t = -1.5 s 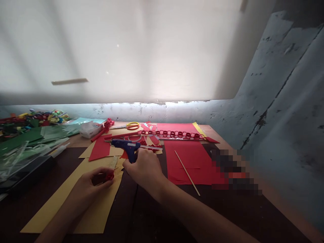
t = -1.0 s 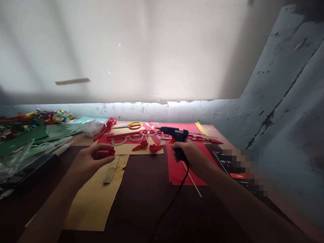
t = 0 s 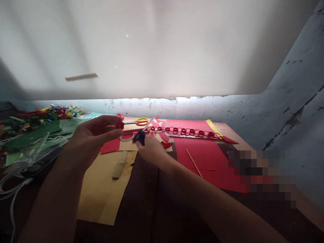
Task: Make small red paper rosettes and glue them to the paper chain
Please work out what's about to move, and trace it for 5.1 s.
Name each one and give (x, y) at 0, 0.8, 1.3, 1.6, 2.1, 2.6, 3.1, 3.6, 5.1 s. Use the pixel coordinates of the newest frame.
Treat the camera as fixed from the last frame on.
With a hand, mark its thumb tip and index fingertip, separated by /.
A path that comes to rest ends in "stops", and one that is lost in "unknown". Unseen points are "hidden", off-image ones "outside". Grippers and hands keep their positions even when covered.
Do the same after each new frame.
blue hot glue gun: (196, 137) (200, 140) (194, 145) (193, 146) (199, 144) (205, 143) (206, 143) (206, 142) (196, 147)
small red paper rosette: (120, 126) (158, 135) (160, 140) (162, 140) (173, 159) (176, 163) hidden hidden (163, 139)
left hand: (124, 130)/(121, 120) (162, 138)/(160, 132) (159, 139)/(159, 132) (160, 142)/(161, 134) (164, 149)/(165, 146) (173, 161)/(180, 163) (173, 163)/(180, 166) (171, 160)/(178, 163) (162, 140)/(162, 137)

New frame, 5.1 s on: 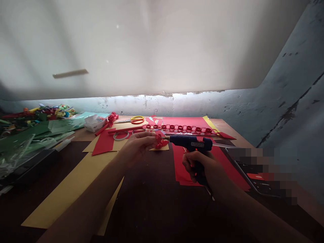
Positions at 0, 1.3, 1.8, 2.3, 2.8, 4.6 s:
blue hot glue gun: (193, 144) (194, 144) (196, 143) (187, 147) (119, 159) (129, 169)
small red paper rosette: (158, 138) (159, 138) (157, 137) (107, 109) (132, 108) (162, 123)
left hand: (157, 138)/(157, 135) (157, 138)/(157, 135) (155, 136)/(155, 134) (106, 112)/(104, 108) (131, 109)/(131, 107) (159, 123)/(161, 123)
right hand: (185, 154)/(196, 164) (187, 155)/(197, 165) (187, 150)/(188, 158) (179, 151)/(181, 158) (117, 165)/(125, 169) (196, 123)/(202, 123)

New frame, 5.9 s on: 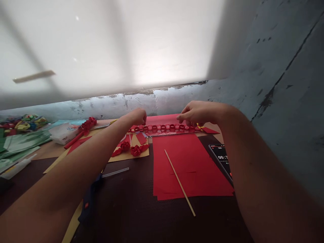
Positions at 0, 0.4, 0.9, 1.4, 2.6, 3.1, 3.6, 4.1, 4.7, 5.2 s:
small red paper square: (181, 162) (181, 162) (181, 162) (181, 162) (181, 162) (181, 162) (172, 161) (159, 160) (153, 151) (146, 154)
left hand: (142, 122)/(144, 124) (139, 124)/(142, 125) (139, 125)/(142, 126) (139, 125)/(141, 126) (140, 116)/(142, 118) (168, 182)/(182, 173) (172, 188)/(176, 183) (154, 172)/(158, 143) (153, 160)/(156, 158) (150, 154)/(149, 151)

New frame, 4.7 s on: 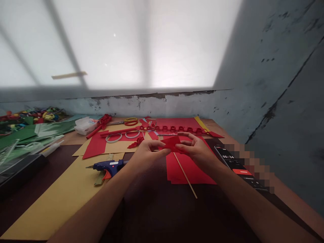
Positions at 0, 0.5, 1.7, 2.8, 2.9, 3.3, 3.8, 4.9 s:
small red paper square: (172, 143) (168, 144) (172, 149) (169, 156) (168, 157) (169, 148) (170, 149) (172, 150)
left hand: (171, 150)/(172, 150) (169, 145)/(166, 144) (169, 146)/(173, 140) (171, 150)/(170, 138) (170, 149)/(166, 134) (171, 147)/(169, 143) (167, 141)/(167, 142) (159, 134)/(159, 135)
right hand: (176, 144)/(177, 134) (172, 144)/(169, 141) (173, 142)/(170, 142) (173, 149)/(173, 154) (173, 149)/(173, 155) (175, 143)/(178, 149) (177, 143)/(179, 149) (179, 144)/(183, 150)

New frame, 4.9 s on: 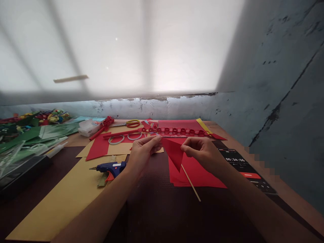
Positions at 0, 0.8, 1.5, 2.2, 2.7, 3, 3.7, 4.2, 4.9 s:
small red paper square: (175, 152) (176, 146) (178, 141) (183, 136) (174, 146) (175, 147) (177, 149) (178, 152) (172, 158)
left hand: (161, 136)/(162, 137) (178, 151)/(179, 159) (179, 155)/(178, 164) (171, 157)/(173, 148) (169, 143)/(171, 150) (170, 143)/(174, 149) (166, 139)/(168, 146) (168, 140)/(169, 141) (170, 143)/(171, 149)
right hand: (181, 146)/(185, 152) (182, 142)/(186, 149) (186, 137)/(189, 145) (191, 134)/(196, 143) (188, 134)/(184, 140) (180, 143)/(180, 144) (182, 142)/(181, 146) (179, 144)/(178, 148) (176, 151)/(177, 156)

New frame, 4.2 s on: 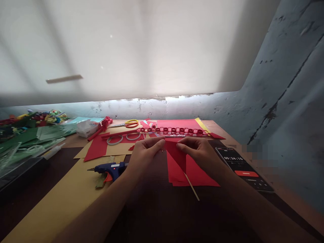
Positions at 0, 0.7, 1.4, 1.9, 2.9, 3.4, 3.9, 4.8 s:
small red paper square: (176, 151) (170, 157) (164, 166) (166, 169) (169, 167) (171, 162) (171, 162) (170, 166)
left hand: (166, 140)/(167, 141) (167, 143)/(169, 149) (168, 145)/(167, 149) (170, 152)/(171, 154) (172, 152)/(170, 156) (170, 154)/(168, 157) stops
right hand: (177, 144)/(177, 148) (174, 151)/(175, 156) (170, 162)/(174, 167) (168, 156)/(170, 162) (172, 151)/(176, 159) (200, 135)/(200, 142) (215, 136)/(219, 145) (168, 151)/(168, 156)

